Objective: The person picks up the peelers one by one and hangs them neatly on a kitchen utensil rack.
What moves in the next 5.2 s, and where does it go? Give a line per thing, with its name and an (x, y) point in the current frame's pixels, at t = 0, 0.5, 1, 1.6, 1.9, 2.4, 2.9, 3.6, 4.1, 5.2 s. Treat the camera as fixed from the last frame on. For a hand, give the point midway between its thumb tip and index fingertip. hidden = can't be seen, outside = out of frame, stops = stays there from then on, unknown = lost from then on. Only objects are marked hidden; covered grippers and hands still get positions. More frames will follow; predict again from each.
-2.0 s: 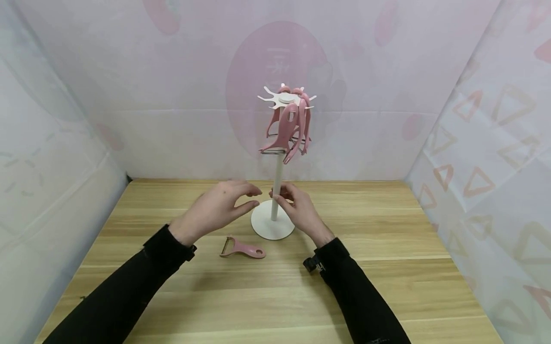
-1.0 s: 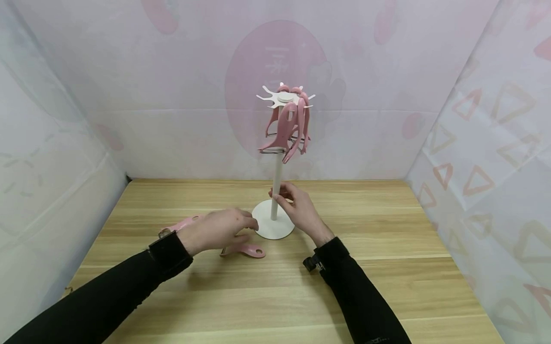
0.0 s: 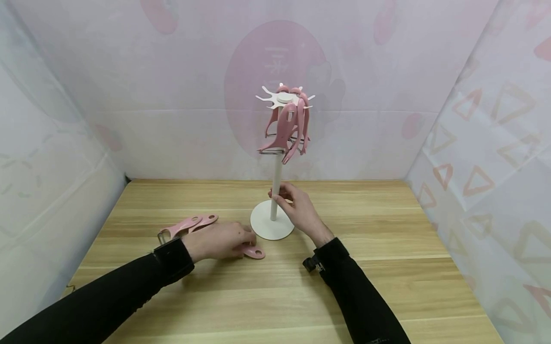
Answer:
pink peeler: (247, 250) (248, 243) (251, 228) (252, 206) (254, 201) (253, 191) (251, 180) (240, 161) (237, 149) (243, 127)
left hand: (241, 250) (245, 246) (248, 230) (250, 208) (252, 201) (250, 190) (246, 180) (234, 163) (230, 150) (237, 128)

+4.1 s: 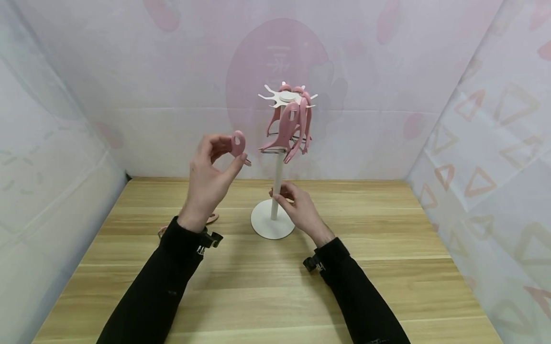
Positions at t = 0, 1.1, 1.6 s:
pink peeler: (238, 148) (246, 126) (254, 124)
left hand: (231, 149) (239, 127) (247, 126)

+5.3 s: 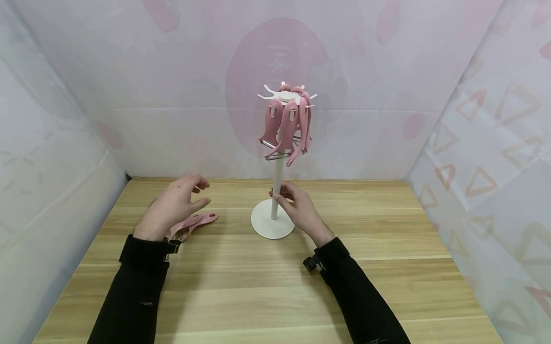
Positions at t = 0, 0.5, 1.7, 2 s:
pink peeler: (181, 226) hidden (187, 217) (190, 209)

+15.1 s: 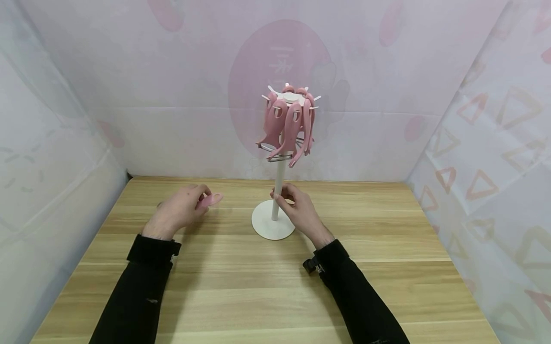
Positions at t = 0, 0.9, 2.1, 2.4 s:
pink peeler: (207, 203) (216, 185) (232, 147) (234, 136)
left hand: (207, 201) (213, 184) (228, 147) (229, 137)

